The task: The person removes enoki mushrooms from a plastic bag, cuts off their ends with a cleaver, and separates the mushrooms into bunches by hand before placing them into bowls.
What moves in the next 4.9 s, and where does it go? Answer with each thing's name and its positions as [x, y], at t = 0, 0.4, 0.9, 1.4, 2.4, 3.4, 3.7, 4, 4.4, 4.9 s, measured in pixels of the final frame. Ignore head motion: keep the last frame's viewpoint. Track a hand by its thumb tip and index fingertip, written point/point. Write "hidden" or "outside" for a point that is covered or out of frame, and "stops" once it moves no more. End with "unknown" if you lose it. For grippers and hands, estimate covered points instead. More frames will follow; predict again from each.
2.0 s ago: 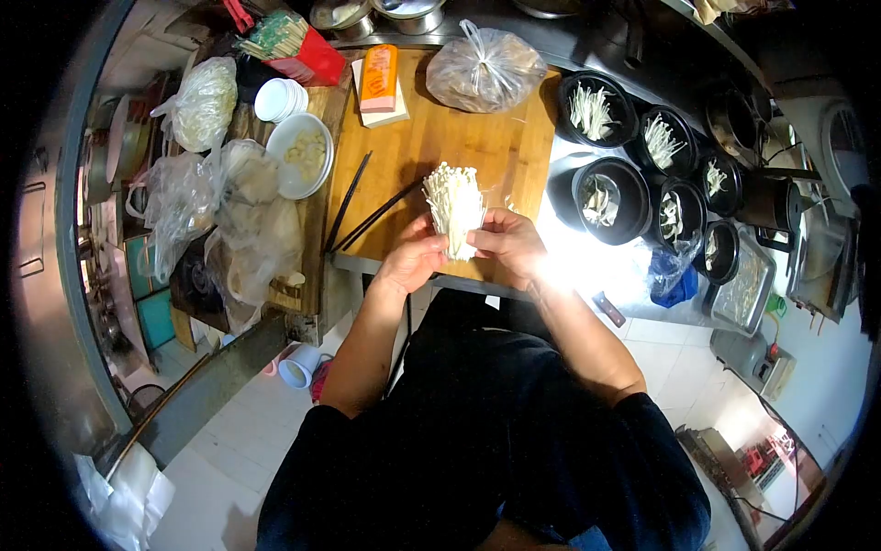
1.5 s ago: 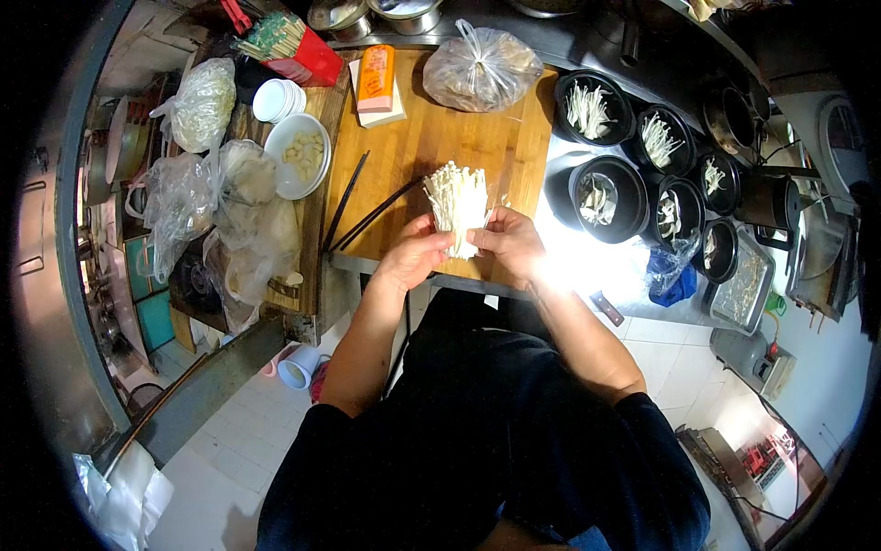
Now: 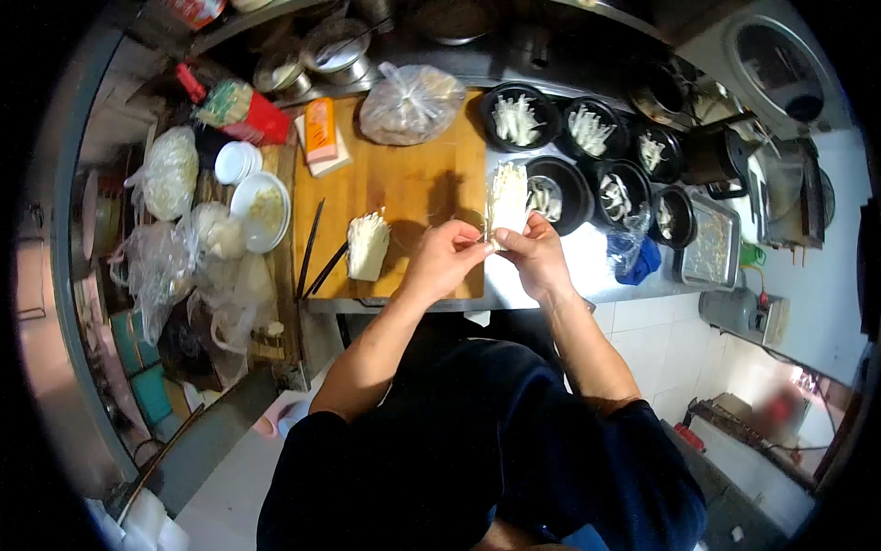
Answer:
bunch of enoki mushrooms: [508, 201] [631, 195] [702, 191] [703, 178] [712, 192] [705, 175] [705, 174] [707, 183] [712, 190] [714, 187]
left hand: [487, 247]/[477, 238] [602, 222]/[595, 215] [687, 203]/[683, 199] [690, 188]/[685, 182] [667, 157]/[658, 156] [690, 183]/[686, 182] [691, 182]/[689, 185] [699, 155]/[695, 155] [672, 162]/[663, 162] [705, 195]/[698, 193]
right hand: [499, 230]/[506, 212] [621, 220]/[624, 204] [693, 206]/[694, 195] [696, 189]/[697, 182] [707, 197]/[707, 189] [699, 186]/[700, 178] [699, 186]/[699, 177] [701, 192]/[702, 184] [708, 196]/[707, 189] [710, 197]/[709, 188]

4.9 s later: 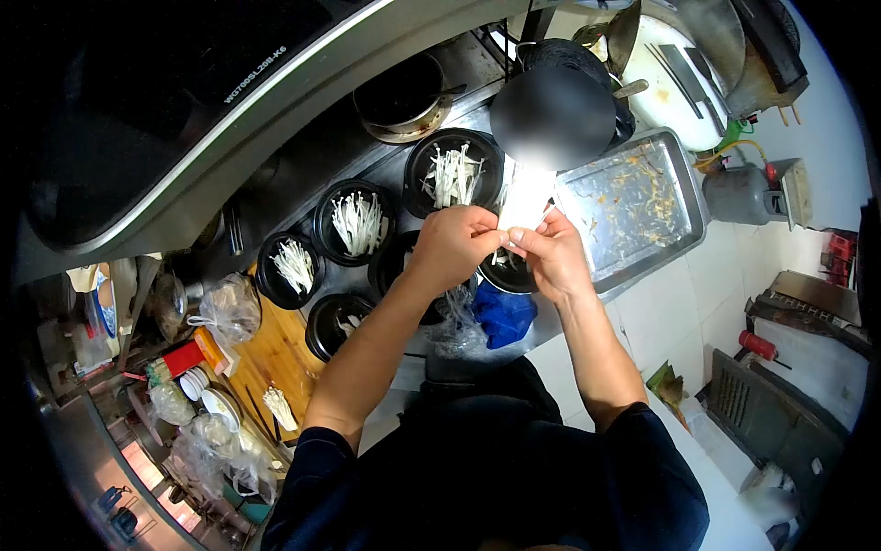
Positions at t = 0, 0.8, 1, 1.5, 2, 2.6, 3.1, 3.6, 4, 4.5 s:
bunch of enoki mushrooms: [526, 197] [560, 236] [583, 241] [568, 248] [570, 245] [571, 235] [579, 246] [570, 241] [553, 241] [551, 242]
left hand: [501, 236]/[496, 231] [514, 266]/[511, 271] [515, 269]/[512, 275] [525, 279]/[520, 282] [530, 276]/[526, 276] [504, 262]/[493, 255] [506, 248]/[506, 240] [527, 268]/[527, 261] [530, 282]/[528, 278] [534, 283]/[529, 278]
right hand: [515, 230]/[517, 205] [544, 272]/[542, 247] [564, 277]/[561, 255] [535, 286]/[544, 261] [541, 283]/[548, 256] [543, 267]/[555, 242] [549, 275]/[561, 255] [554, 269]/[555, 249] [541, 276]/[543, 255] [543, 273]/[545, 251]

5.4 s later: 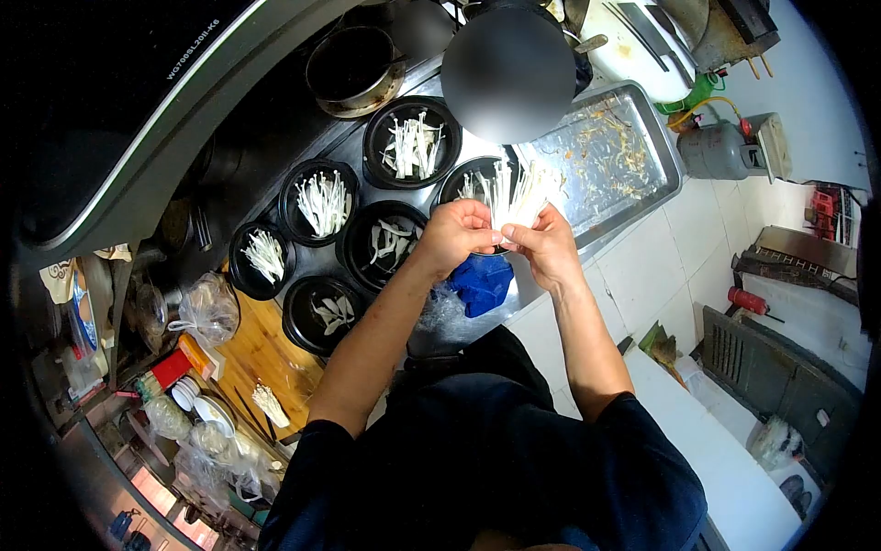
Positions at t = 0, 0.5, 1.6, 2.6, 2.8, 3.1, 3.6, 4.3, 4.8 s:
bunch of enoki mushrooms: [520, 196] [517, 198] [581, 187] [535, 199] [533, 200] [533, 198] [603, 196] [548, 215] [439, 221]
left hand: [498, 235]/[498, 223] [501, 235]/[499, 224] [470, 223]/[463, 220] [511, 236]/[505, 238] [511, 236]/[504, 238] [505, 232]/[501, 230] [483, 226]/[476, 225] [507, 268]/[498, 244] [395, 279]/[394, 273]
right hand: [506, 226]/[511, 204] [503, 229]/[509, 205] [563, 214]/[566, 195] [516, 230]/[522, 206] [516, 230]/[521, 207] [514, 227]/[521, 208] [572, 209]/[583, 198] [523, 241]/[531, 220] [426, 263]/[427, 246]

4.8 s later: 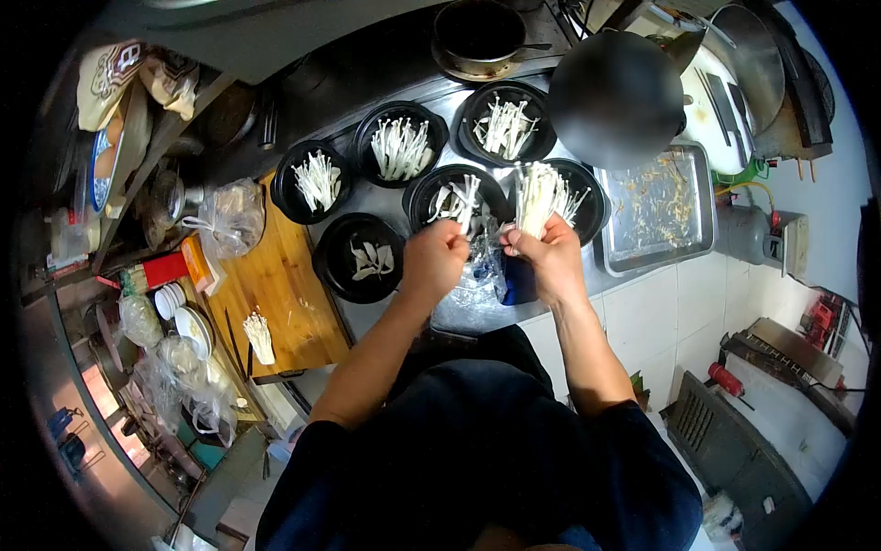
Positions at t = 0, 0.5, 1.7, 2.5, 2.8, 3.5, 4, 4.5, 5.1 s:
bunch of enoki mushrooms: [535, 200] [514, 198] [512, 194] [514, 210] [534, 183] [497, 201] [463, 203] [471, 212] [467, 209]
left hand: [464, 241]/[463, 236] [471, 239]/[470, 233] [448, 233]/[452, 229] [449, 250]/[451, 247] [421, 231]/[419, 233] [476, 250]/[475, 244] [469, 246]/[468, 246] [461, 253]/[463, 253] [465, 249]/[463, 252]
right hand: [511, 234]/[516, 218] [504, 225]/[496, 208] [476, 222]/[482, 214] [487, 249]/[491, 234] [505, 216]/[513, 205] [486, 214]/[472, 211] [472, 245]/[473, 227] [470, 249]/[473, 238] [468, 248]/[473, 238]

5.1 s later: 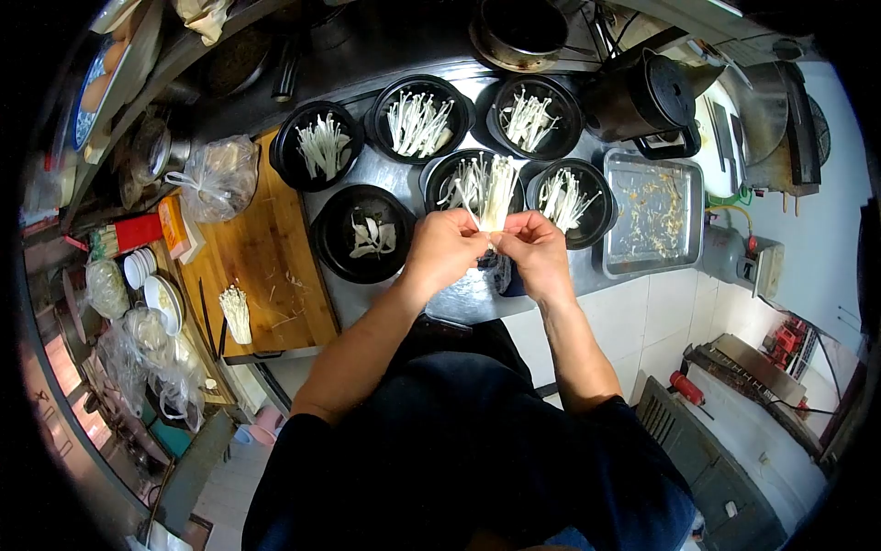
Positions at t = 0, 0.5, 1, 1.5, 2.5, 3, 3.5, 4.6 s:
bunch of enoki mushrooms: [497, 196] [505, 195] [503, 197] [578, 191] [552, 197] [552, 194] [458, 208] [394, 233]
left hand: [490, 235]/[485, 239] [488, 229]/[490, 231] [486, 235]/[488, 233] [457, 215]/[453, 215] [480, 200]/[482, 180] [487, 202]/[489, 193] [457, 243]/[461, 237] [382, 274]/[384, 270]
right hand: [494, 235]/[500, 225] [502, 230]/[510, 219] [502, 237]/[510, 217] [563, 223]/[570, 202] [536, 228]/[548, 212] [534, 225]/[545, 210] [456, 255]/[463, 235] [387, 277]/[394, 262]

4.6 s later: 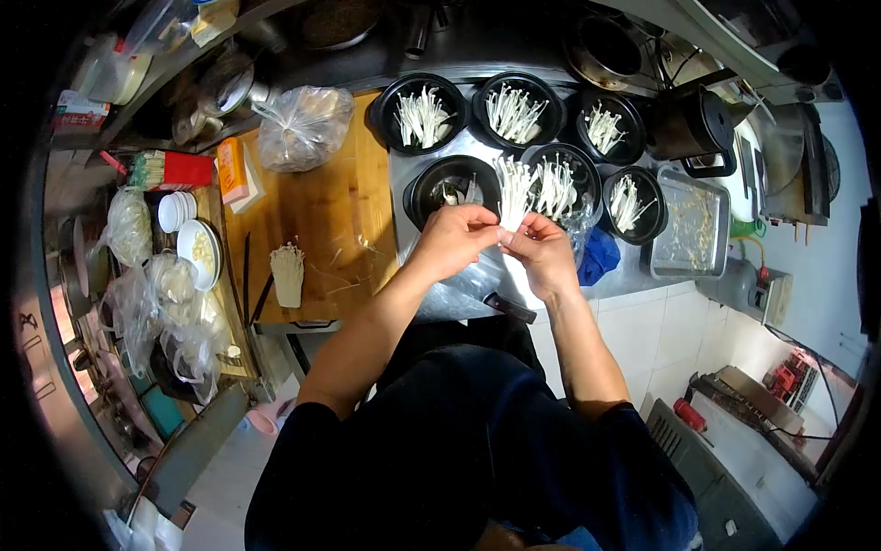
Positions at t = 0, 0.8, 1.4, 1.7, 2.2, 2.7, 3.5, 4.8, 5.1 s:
bunch of enoki mushrooms: [515, 194] [517, 201] [549, 194] [521, 194] [506, 216] [510, 213] [540, 207] [531, 215] [529, 201]
left hand: [501, 230]/[496, 229] [482, 229]/[484, 231] [453, 216]/[446, 215] [501, 224]/[498, 222] [494, 249]/[491, 250] [487, 241]/[485, 241] [470, 224]/[466, 223] [459, 239]/[461, 241] [411, 242]/[415, 239]
right hand: [503, 234]/[509, 222] [498, 237]/[502, 226] [533, 222]/[532, 206] [511, 232]/[511, 219] [501, 256]/[502, 243] [497, 247]/[499, 228] [519, 232]/[521, 214] [502, 240]/[506, 218] [509, 229]/[509, 210]

